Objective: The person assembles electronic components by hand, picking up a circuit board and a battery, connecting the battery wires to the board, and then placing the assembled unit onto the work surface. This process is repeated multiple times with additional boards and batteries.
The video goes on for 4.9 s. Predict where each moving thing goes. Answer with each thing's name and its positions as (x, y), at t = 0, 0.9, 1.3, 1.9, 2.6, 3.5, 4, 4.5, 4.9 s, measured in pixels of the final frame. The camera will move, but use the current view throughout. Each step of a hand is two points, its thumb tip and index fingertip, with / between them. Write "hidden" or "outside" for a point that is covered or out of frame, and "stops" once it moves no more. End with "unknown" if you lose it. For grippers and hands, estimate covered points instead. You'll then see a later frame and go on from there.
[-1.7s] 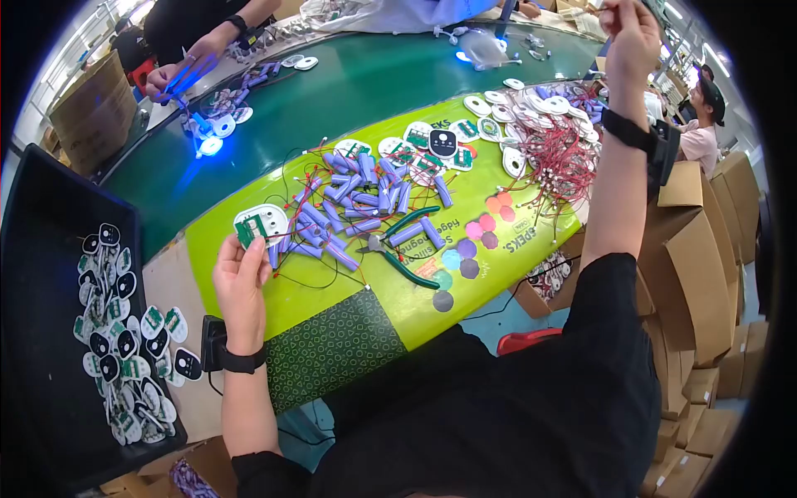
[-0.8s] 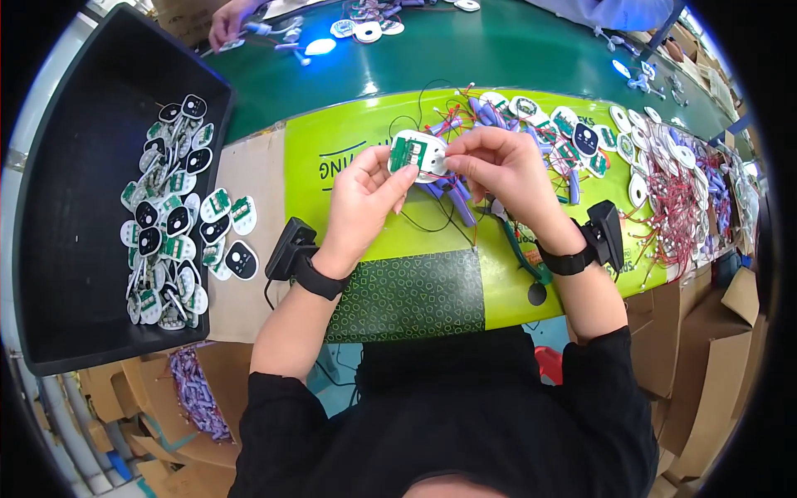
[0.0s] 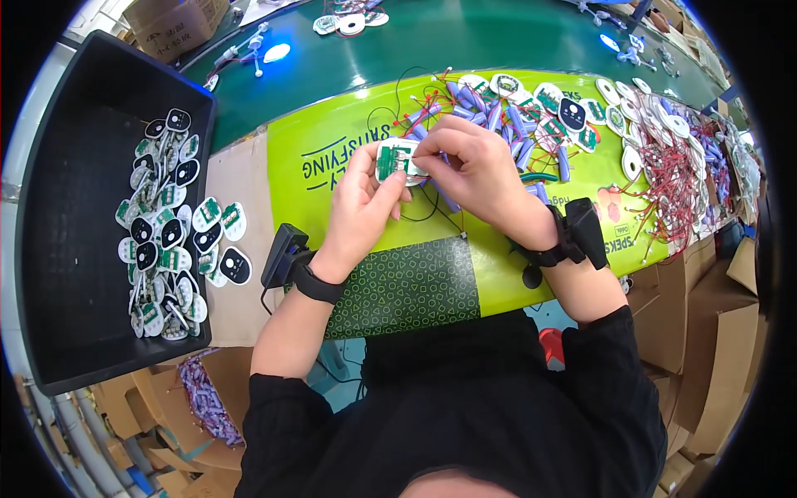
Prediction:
white plate with green circuit board: (400, 162) (377, 171) (400, 168) (395, 168) (377, 155) (401, 160) (395, 157) (257, 126) (223, 53)
white LED disc with red wire: (473, 87) (473, 87) (473, 87) (473, 87) (473, 87) (490, 67) (517, 94) (374, 95) (335, 85)
left hand: (401, 174)/(399, 152) (384, 167)/(384, 168) (404, 169)/(405, 168) (402, 172)/(398, 164) (370, 156)/(381, 155) (389, 164)/(399, 161) (387, 159)/(398, 156) (247, 134)/(266, 114) (220, 54)/(223, 55)
right hand: (425, 155)/(428, 155) (410, 182)/(417, 174) (429, 166)/(427, 161) (420, 159)/(420, 161) (434, 153)/(416, 134) (512, 63)/(512, 55) (529, 62)/(523, 51) (395, 75)/(387, 72) (494, 135)/(489, 120)

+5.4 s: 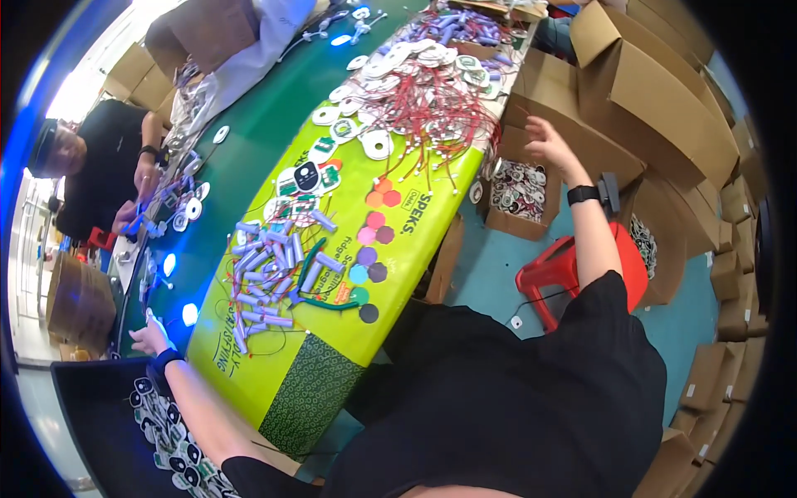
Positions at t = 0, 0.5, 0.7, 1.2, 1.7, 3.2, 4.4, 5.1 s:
white plate with green circuit board: (154, 326) (169, 350) stops
white LED disc with red wire: hidden hidden hidden hidden hidden hidden (240, 133) (206, 191)
heap of white discs with red wires: (417, 100) (417, 100) (403, 91) (400, 94) (403, 93) (395, 115) (352, 134) (352, 134)
left hand: (149, 310)/(134, 336) (418, 154)/(412, 117) (450, 163)/(453, 138) (396, 164)/(401, 152) (398, 122)/(389, 118) (363, 119)/(337, 112) (344, 146)/(323, 134) (362, 133)/(369, 133)
right hand: (526, 145)/(528, 119) (462, 159)/(462, 148) (478, 169)/(475, 163) (392, 26)/(379, 20) (448, 66)/(445, 39) (334, 91)/(341, 77) (217, 123)/(226, 122) (190, 175)/(195, 169)

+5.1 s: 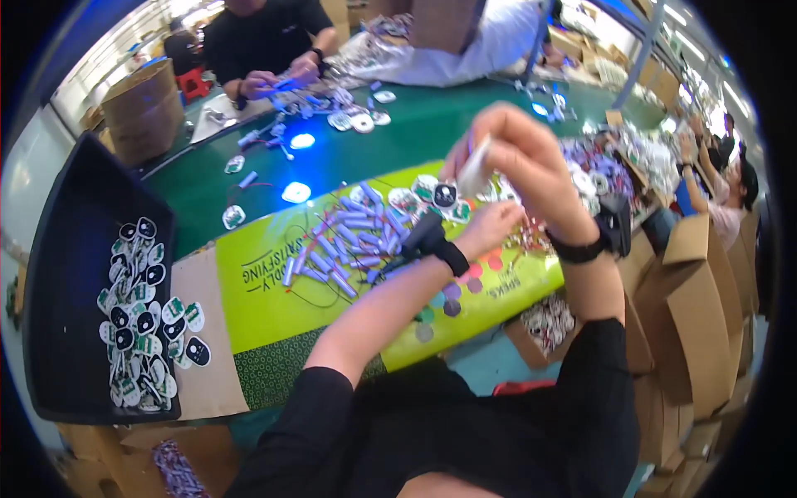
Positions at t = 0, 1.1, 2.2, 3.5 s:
white LED disc with red wire: (474, 168) (523, 160) (524, 208) hidden
left hand: (520, 209)/(521, 211) (495, 205)/(496, 211) (490, 192)/(491, 183) (343, 248)/(351, 242)
right hand: (484, 149)/(474, 143) (527, 137)/(516, 143) (512, 194)/(512, 195) (485, 196)/(484, 201)

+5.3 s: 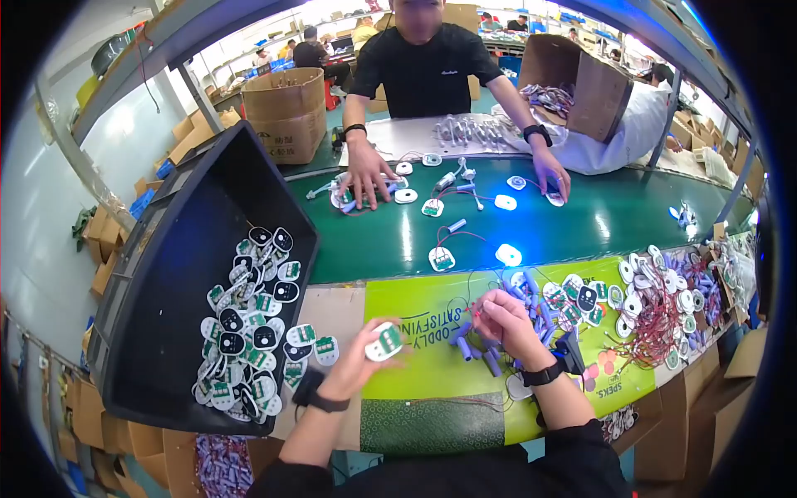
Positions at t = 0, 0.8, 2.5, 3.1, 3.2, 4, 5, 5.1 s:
white plate with green circuit board: (385, 342) (409, 310) (415, 336) (419, 329) (421, 331) (453, 331) stops
purple battery with wire: (463, 346) (438, 369) (421, 355) (435, 345) (437, 341) (468, 368) stops
left hand: (378, 332)/(397, 325) (421, 303)/(425, 305) (412, 320)/(425, 319) (398, 313)/(424, 310) (400, 315)/(426, 311) (446, 340)/(443, 322) (452, 341)/(455, 332) (452, 341)/(455, 332)
right hand: (485, 306)/(480, 312) (450, 341)/(442, 316) (465, 311)/(450, 321) (453, 343)/(448, 345) (452, 344)/(447, 346) (464, 344)/(464, 339) stops

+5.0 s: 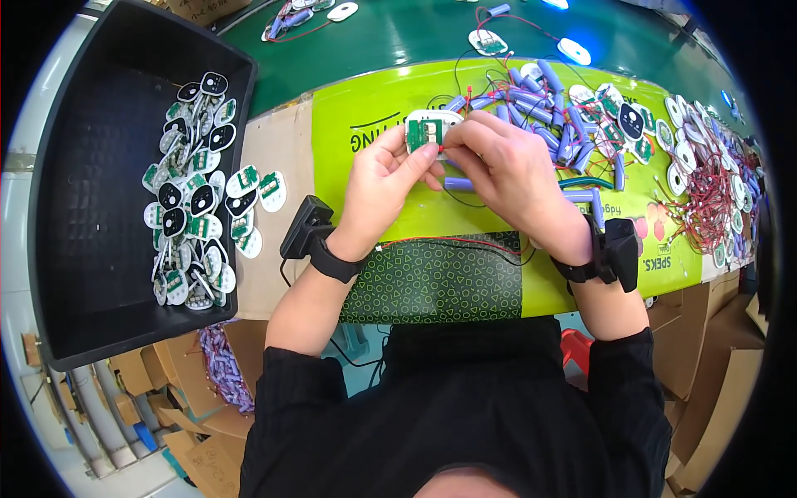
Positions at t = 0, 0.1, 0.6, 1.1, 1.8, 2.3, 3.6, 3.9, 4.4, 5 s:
white plate with green circuit board: (431, 133) (431, 133) (430, 135) (433, 132) (421, 126) (343, 99) (321, 106) (330, 105) (350, 98) (397, 127)
purple battery with wire: (458, 184) (458, 184) (458, 184) (458, 184) (458, 184) (425, 169) (359, 199) (369, 200) (368, 205) hidden
left hand: (432, 148)/(437, 135) (432, 147)/(438, 135) (434, 150)/(437, 127) (435, 148)/(423, 108) (418, 138)/(430, 119) (317, 115)/(338, 104) (291, 103)/(309, 105) (295, 101)/(321, 105) (315, 97)/(336, 101) (396, 127)/(392, 113)
right hand: (456, 151)/(458, 145) (459, 150)/(460, 144) (458, 154)/(457, 149) (455, 155)/(454, 150) (447, 143)/(443, 138) (510, 95)/(510, 88) (581, 145)/(587, 143) (631, 191)/(632, 187) (435, 250)/(433, 223) (457, 137)/(452, 133)

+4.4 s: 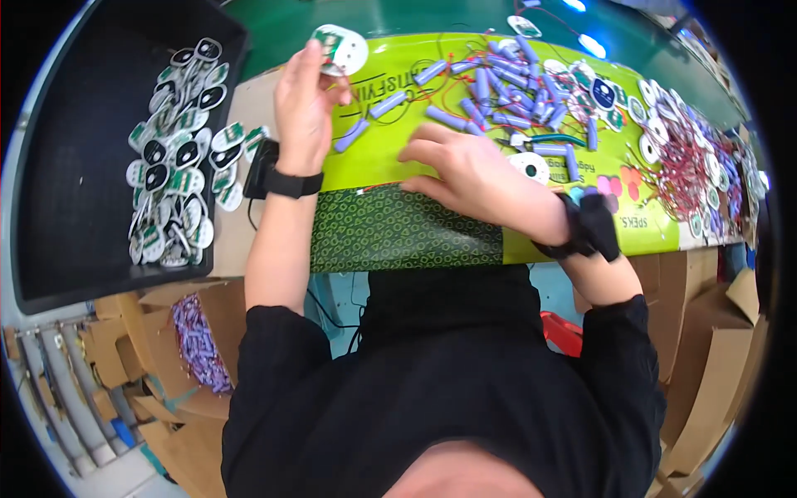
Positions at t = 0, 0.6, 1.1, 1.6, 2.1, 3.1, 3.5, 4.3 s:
white LED disc with red wire: (529, 169) (529, 169) (529, 169) (529, 169) (529, 169) (529, 169) (491, 158) (329, 66)
white plate with green circuit board: (339, 51) (381, 76) (403, 82) (400, 92) (400, 101) (372, 67) (319, 49) (246, 59)
purple battery with wire: (351, 136) hidden hidden hidden hidden (381, 136) (373, 119) (308, 91)
left hand: (308, 48)/(326, 54) (380, 74)/(376, 66) (403, 86)/(407, 78) (413, 96)/(406, 91) (413, 103)/(399, 92) (372, 69)/(372, 79) (300, 47)/(324, 51) (238, 65)/(253, 57)
right hand: (413, 190)/(412, 164) (435, 82)/(430, 80) (438, 86)/(438, 80) (432, 89)/(432, 87) (427, 96)/(429, 96) (439, 64)/(437, 57) (429, 128)/(439, 122) (291, 57)/(291, 50)

